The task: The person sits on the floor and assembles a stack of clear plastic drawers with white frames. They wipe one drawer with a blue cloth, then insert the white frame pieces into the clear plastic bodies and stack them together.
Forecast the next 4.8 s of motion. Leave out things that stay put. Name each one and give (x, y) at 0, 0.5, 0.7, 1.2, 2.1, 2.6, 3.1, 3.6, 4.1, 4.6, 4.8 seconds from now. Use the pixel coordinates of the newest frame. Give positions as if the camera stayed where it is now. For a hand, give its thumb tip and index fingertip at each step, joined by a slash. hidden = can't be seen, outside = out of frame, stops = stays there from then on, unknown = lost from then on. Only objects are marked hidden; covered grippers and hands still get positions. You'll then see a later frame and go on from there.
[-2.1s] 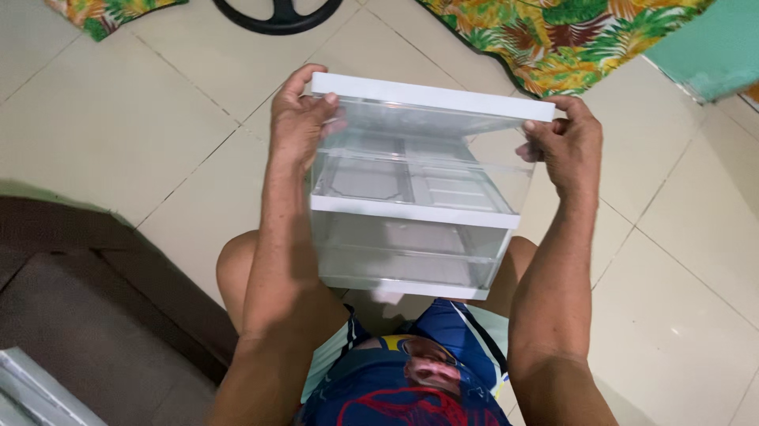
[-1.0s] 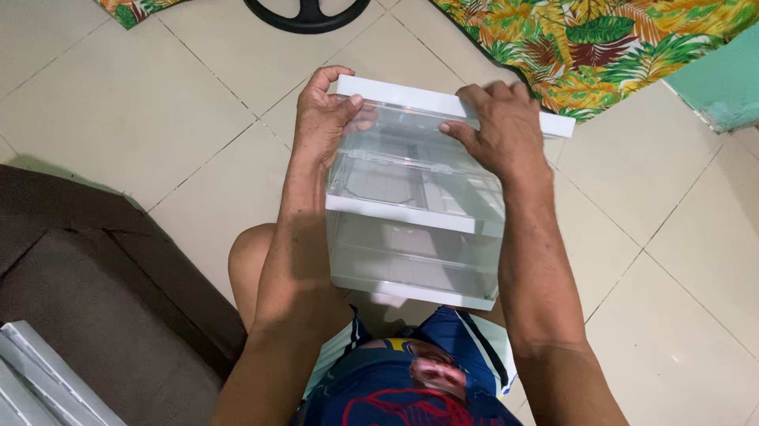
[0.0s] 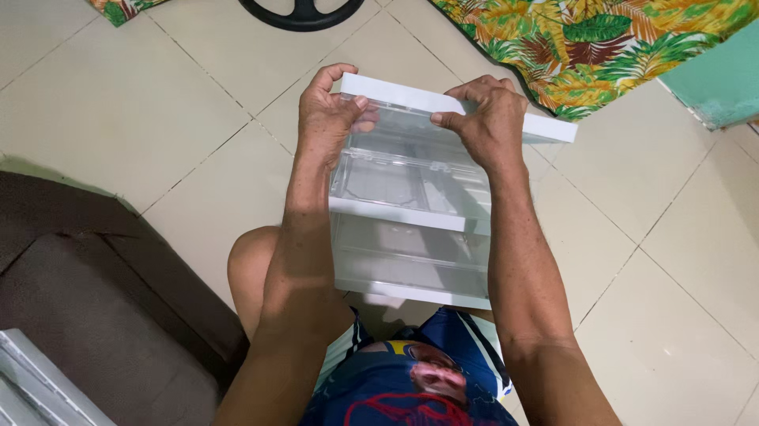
stack of clear plastic drawers with white frames: (436, 195) (437, 194) (437, 194) (437, 194) (436, 192) (435, 192) (421, 186) (423, 182) stops
left hand: (365, 98)/(357, 69) (364, 98)/(350, 62) (363, 95)/(332, 64) (368, 105)/(372, 109) (361, 109)/(393, 109) (361, 114)/(392, 101) (349, 97)/(375, 97) (446, 87)/(446, 53) (513, 104)/(521, 88) stops
right hand: (431, 124)/(447, 100) (434, 121)/(448, 97) (434, 122)/(449, 97) (433, 117)/(435, 93) (413, 106)/(424, 95) (424, 111)/(427, 86) (552, 118)/(551, 104) (548, 119)/(552, 102) (546, 125)/(526, 122) (541, 128)/(515, 120) (540, 129)/(513, 119)

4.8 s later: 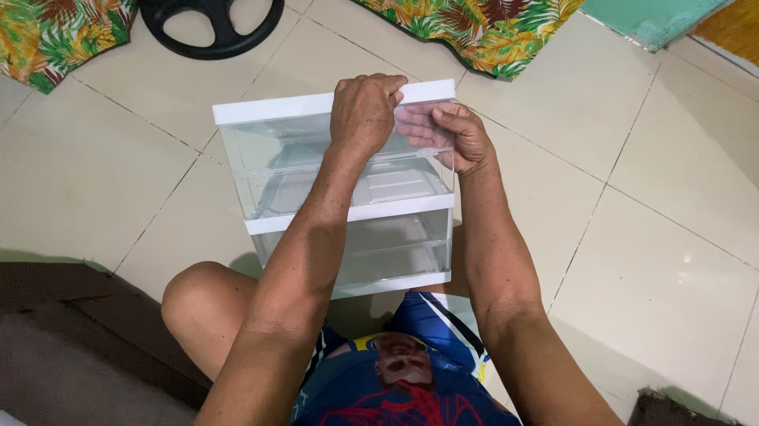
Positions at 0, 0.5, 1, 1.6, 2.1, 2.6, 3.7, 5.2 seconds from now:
stack of clear plastic drawers with white frames: (349, 188) (347, 189) (347, 190) (339, 188) (342, 182) (345, 173) (337, 144) (374, 144)
left hand: (400, 93)/(405, 81) (398, 94)/(401, 88) (399, 94)/(400, 95) (381, 90)/(383, 68) (198, 85)/(223, 111) (197, 76)/(233, 97) (212, 96)/(226, 95) (323, 189)/(319, 166)
right hand: (435, 109)/(412, 106) (443, 112)/(413, 108) (437, 119)/(407, 107) (426, 107)/(413, 109) (444, 85)/(429, 103) (446, 88)/(438, 104) (464, 72)/(443, 89) (478, 137)/(472, 137)

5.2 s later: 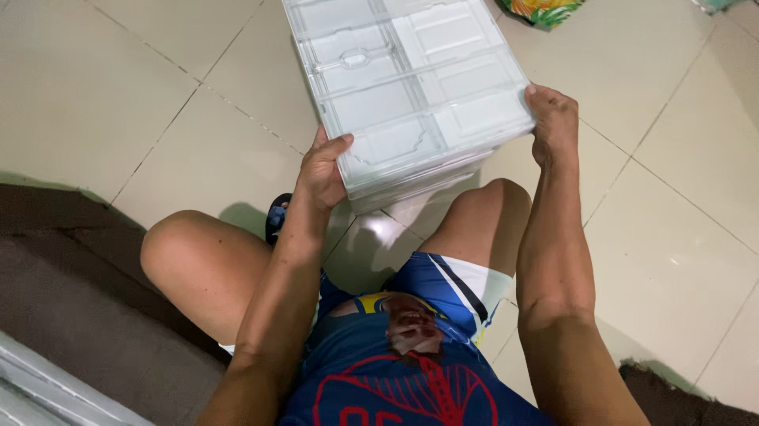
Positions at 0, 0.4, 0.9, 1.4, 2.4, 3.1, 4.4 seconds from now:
stack of clear plastic drawers with white frames: (409, 90) (419, 92) (414, 98) (404, 105) (404, 98) (402, 96) (401, 74)
left hand: (350, 138)/(345, 112) (400, 141)/(392, 113) (390, 161)/(385, 128) (334, 149)/(357, 136) (323, 157)/(334, 128) (315, 149)/(330, 125) (326, 92)/(338, 91)
right hand: (530, 90)/(521, 90) (479, 145)/(504, 108) (499, 134)/(524, 117) (511, 95)/(503, 121) (511, 92)/(498, 111) (506, 92)/(497, 111) (522, 79)/(510, 72)

